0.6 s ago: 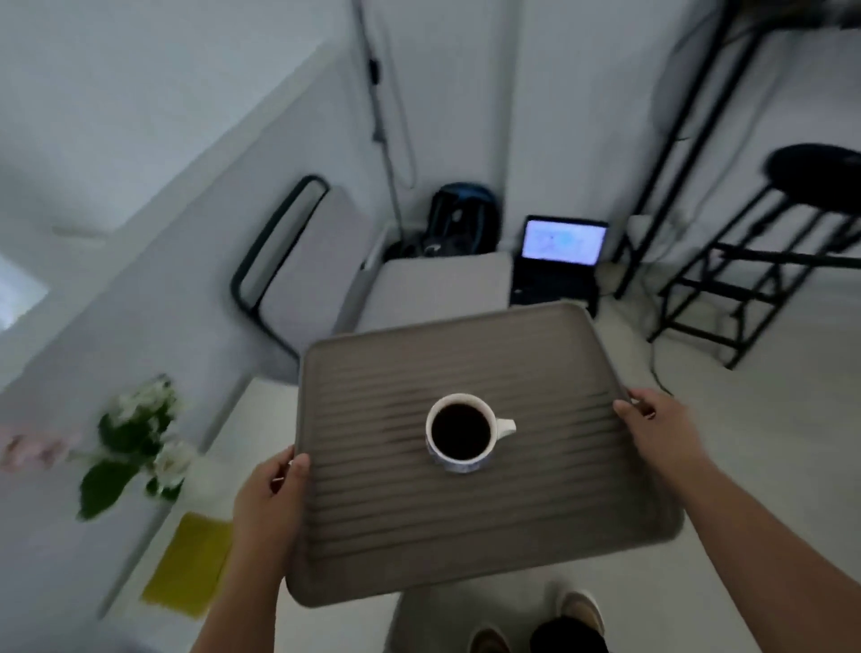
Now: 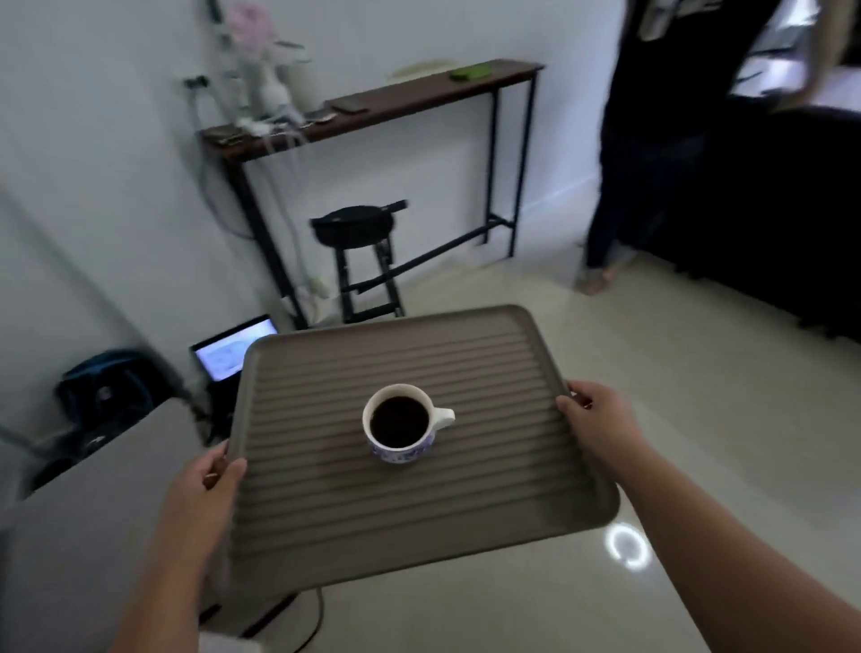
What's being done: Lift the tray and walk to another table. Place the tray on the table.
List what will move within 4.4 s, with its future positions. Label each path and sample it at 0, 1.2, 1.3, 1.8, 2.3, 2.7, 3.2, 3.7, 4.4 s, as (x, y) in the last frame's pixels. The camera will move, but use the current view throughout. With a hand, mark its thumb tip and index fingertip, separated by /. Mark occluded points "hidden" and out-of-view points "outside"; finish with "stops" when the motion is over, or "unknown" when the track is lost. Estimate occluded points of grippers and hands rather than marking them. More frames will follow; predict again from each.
gray-brown ribbed tray: (410, 444) outside outside outside outside outside outside outside outside
blue and white coffee cup: (400, 424) outside outside outside outside outside outside outside outside
left hand: (243, 462)/(237, 441) (803, 228)/(809, 215) (838, 218)/(842, 206) outside outside outside outside outside outside
right hand: (559, 401)/(549, 390) outside outside outside outside outside outside outside outside

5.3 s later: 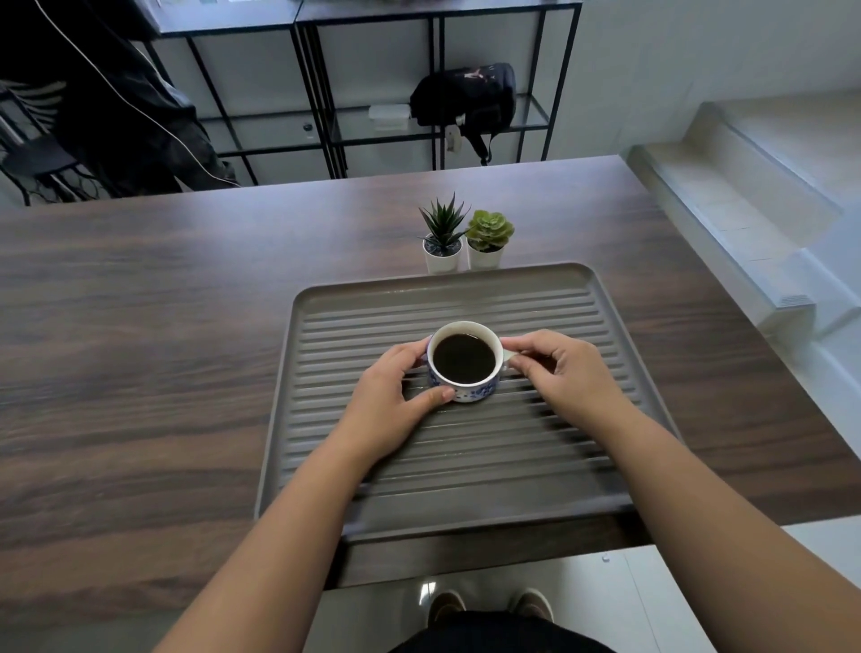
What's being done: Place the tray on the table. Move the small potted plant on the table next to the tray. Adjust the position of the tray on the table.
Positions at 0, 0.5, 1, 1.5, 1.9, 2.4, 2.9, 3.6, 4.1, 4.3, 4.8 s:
spiky dark succulent in white pot: (443, 240) (443, 240) (441, 240) (457, 219) (545, 153) (593, 143) (584, 154) stops
light green rosette succulent in white pot: (487, 241) (487, 241) (486, 241) (504, 229) (607, 163) (633, 149) (621, 159) stops
left hand: (452, 392)/(443, 335) (433, 321)/(415, 278) (454, 260)/(418, 224) (480, 241)/(456, 212) (575, 183)/(543, 158) (621, 163)/(592, 149) (601, 177)/(591, 150) (536, 178)/(515, 136) (312, 377)/(297, 349) (281, 417)/(279, 390) (302, 433)/(282, 404)
right hand: (513, 360)/(498, 340) (538, 313)/(524, 294) (479, 261)/(516, 201) (487, 248)/(505, 217) (597, 184)/(608, 151) (626, 161)/(635, 133) (614, 169)/(627, 131) (633, 200)/(669, 164) (624, 348)/(628, 312) (638, 381)/(633, 342) (638, 428)/(648, 381)

